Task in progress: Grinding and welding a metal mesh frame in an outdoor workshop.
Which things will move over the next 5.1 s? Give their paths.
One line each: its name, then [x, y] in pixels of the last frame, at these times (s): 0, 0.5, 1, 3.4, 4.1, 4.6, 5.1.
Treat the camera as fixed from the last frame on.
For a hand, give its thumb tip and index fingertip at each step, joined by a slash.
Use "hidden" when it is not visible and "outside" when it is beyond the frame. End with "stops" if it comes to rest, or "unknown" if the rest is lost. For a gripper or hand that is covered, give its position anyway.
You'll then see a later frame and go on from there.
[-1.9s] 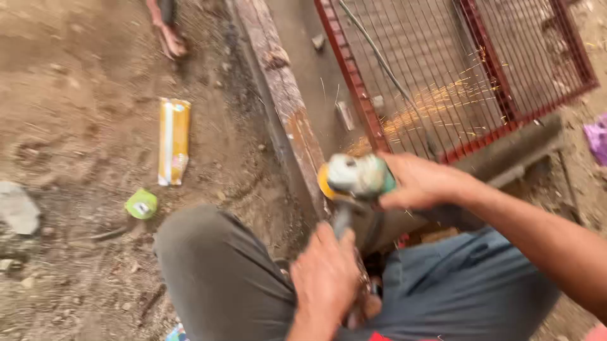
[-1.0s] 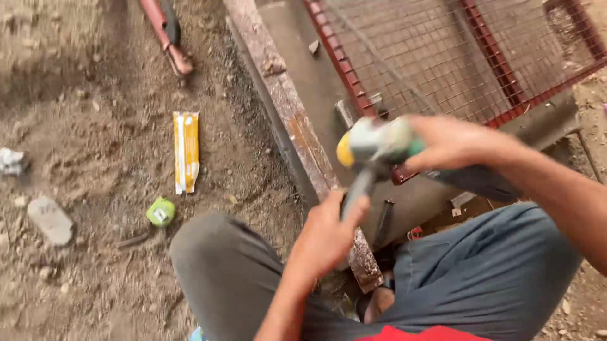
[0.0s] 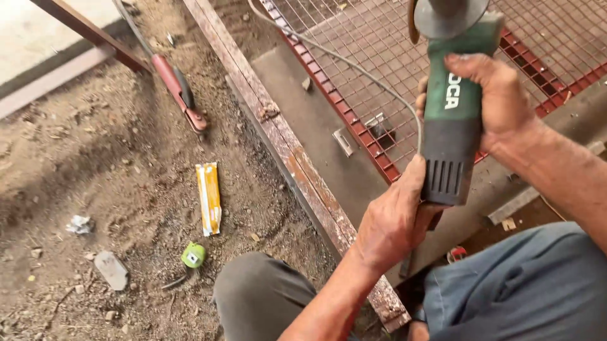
green angle grinder: [453, 104] [449, 98] [423, 126] hidden hidden hidden hidden
left hand: [440, 206]/[418, 155] [439, 203]/[434, 154] [452, 208]/[419, 156] [294, 145]/[272, 142] [281, 203]/[261, 207] [193, 170]/[180, 169] [302, 207]/[290, 203]
right hand: [454, 58]/[430, 73] [452, 62]/[425, 71] [435, 88]/[402, 95] [464, 192]/[452, 165] [447, 295]/[434, 267] [487, 259]/[460, 231] [523, 254]/[492, 235]

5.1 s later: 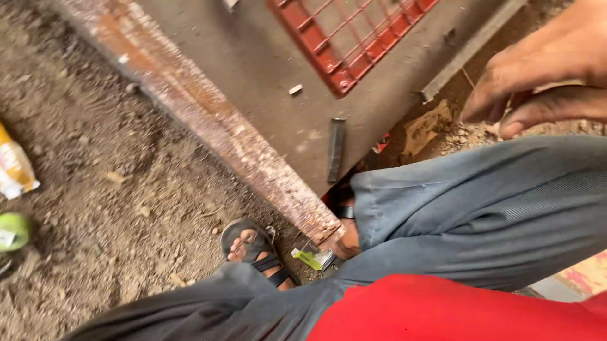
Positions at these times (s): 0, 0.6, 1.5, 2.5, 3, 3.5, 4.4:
left hand: [202, 105]/[183, 101] [59, 96]/[19, 102] outside [311, 136]/[243, 142] [322, 128]/[217, 123] [316, 127]/[212, 126] [312, 144]/[209, 134]
right hand: [504, 120]/[467, 99] [397, 146]/[380, 124] [423, 109]/[404, 73] [409, 92]/[388, 62] [383, 75]/[370, 49] outside [261, 64]/[236, 52]

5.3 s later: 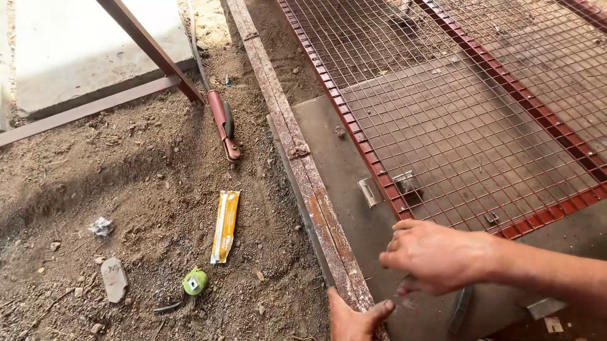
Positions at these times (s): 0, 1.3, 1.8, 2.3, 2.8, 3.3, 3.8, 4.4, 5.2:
long rusty paint-flecked metal bar: [297, 153] [294, 156] [297, 135] [295, 158] [300, 159] [306, 163] [305, 168] [310, 165] [298, 156]
thin welding rod: hidden hidden hidden hidden hidden hidden hidden [368, 126] [547, 244]
left hand: [390, 300]/[349, 274] [385, 314]/[367, 282] [390, 315]/[380, 281] [375, 311]/[375, 295] [394, 300]/[361, 273] [398, 315]/[370, 283] stops
right hand: [406, 299]/[390, 264] [391, 290]/[370, 257] [352, 270]/[346, 246] [339, 281]/[343, 243] [345, 282]/[347, 249] [350, 284]/[357, 256] [356, 290]/[373, 269] [373, 166]/[374, 157] [562, 325]/[563, 300]

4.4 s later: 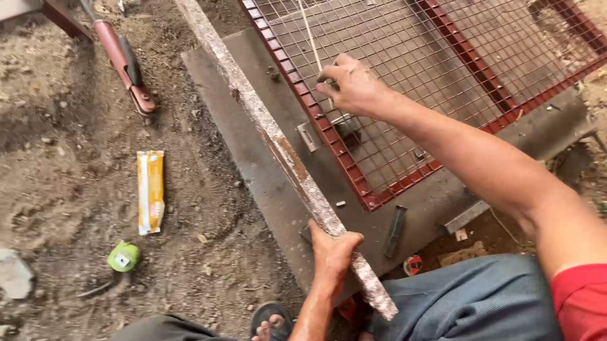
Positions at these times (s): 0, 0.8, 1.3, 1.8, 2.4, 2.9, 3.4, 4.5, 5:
long rusty paint-flecked metal bar: [249, 97] [231, 85] [203, 100] [247, 118] [251, 127] [249, 132] [250, 130] [261, 131] [265, 125]
small metal hinge plate: [308, 136] [308, 136] [308, 136] [308, 136] [308, 136] [308, 136] [308, 136] [307, 152] [305, 163]
thin welding rod: [311, 40] [484, 150] [413, 214] [440, 225] stops
left hand: [356, 234]/[330, 217] [354, 236]/[329, 214] [331, 254]/[313, 237] [357, 263]/[336, 249] [357, 263]/[334, 239] [356, 266]/[338, 241] [358, 265]/[338, 241] [362, 260]/[339, 235] [363, 257]/[336, 239]
right hand: [321, 90]/[321, 78] [492, 219]/[493, 198] [378, 252]/[389, 246] [427, 219]/[414, 219] [317, 194]/[319, 182] [311, 185]/[313, 166] [314, 185]/[313, 167] [318, 177]/[323, 162] [308, 189]/[314, 172]

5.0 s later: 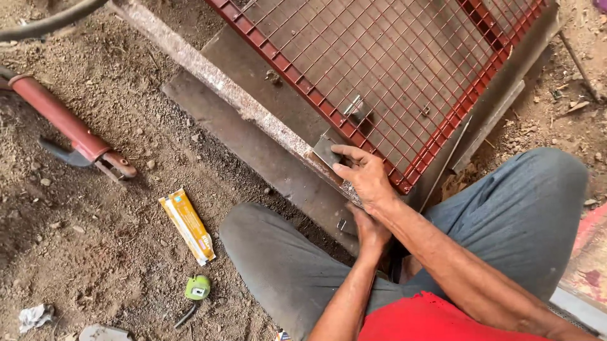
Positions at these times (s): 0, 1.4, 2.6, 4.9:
long rusty paint-flecked metal bar: [251, 108] [254, 109] [246, 107] [227, 79]
small metal hinge plate: [328, 149] [325, 149] [315, 148] [315, 148]
left hand: [393, 205]/[360, 195] [388, 213]/[347, 205] [393, 203]/[345, 204] [383, 187]/[344, 175]
right hand: [335, 170]/[333, 150] [331, 168]/[331, 146] [445, 163]/[444, 155] [424, 125]/[412, 130]

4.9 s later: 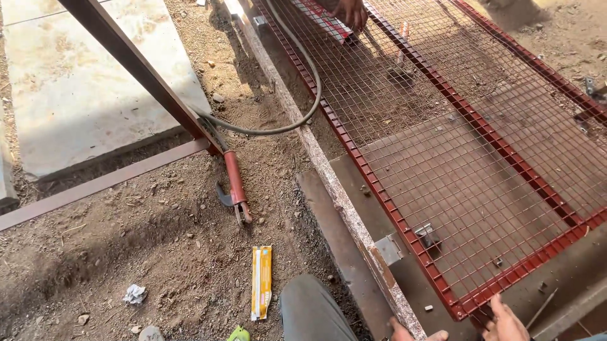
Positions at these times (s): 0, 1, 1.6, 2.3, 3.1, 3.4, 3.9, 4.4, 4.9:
red wire mesh frame: [469, 123] [469, 123] [469, 123] [469, 123] [461, 122] [461, 126] [477, 169] [457, 117] [444, 112]
left hand: [442, 330]/[405, 308] [445, 331]/[408, 308] [440, 329]/[405, 311] [441, 330]/[396, 314] [443, 331]/[389, 319] [443, 335]/[388, 320] [446, 329]/[398, 312] [442, 332]/[406, 311] [433, 331]/[395, 315]
right hand: [497, 294]/[486, 298] [443, 263]/[438, 247] [459, 184]/[389, 154] [392, 200]/[396, 186] [376, 213]/[391, 181] [378, 211]/[390, 187] [395, 243]/[391, 236] [385, 245]/[388, 237] [386, 244]/[388, 237]

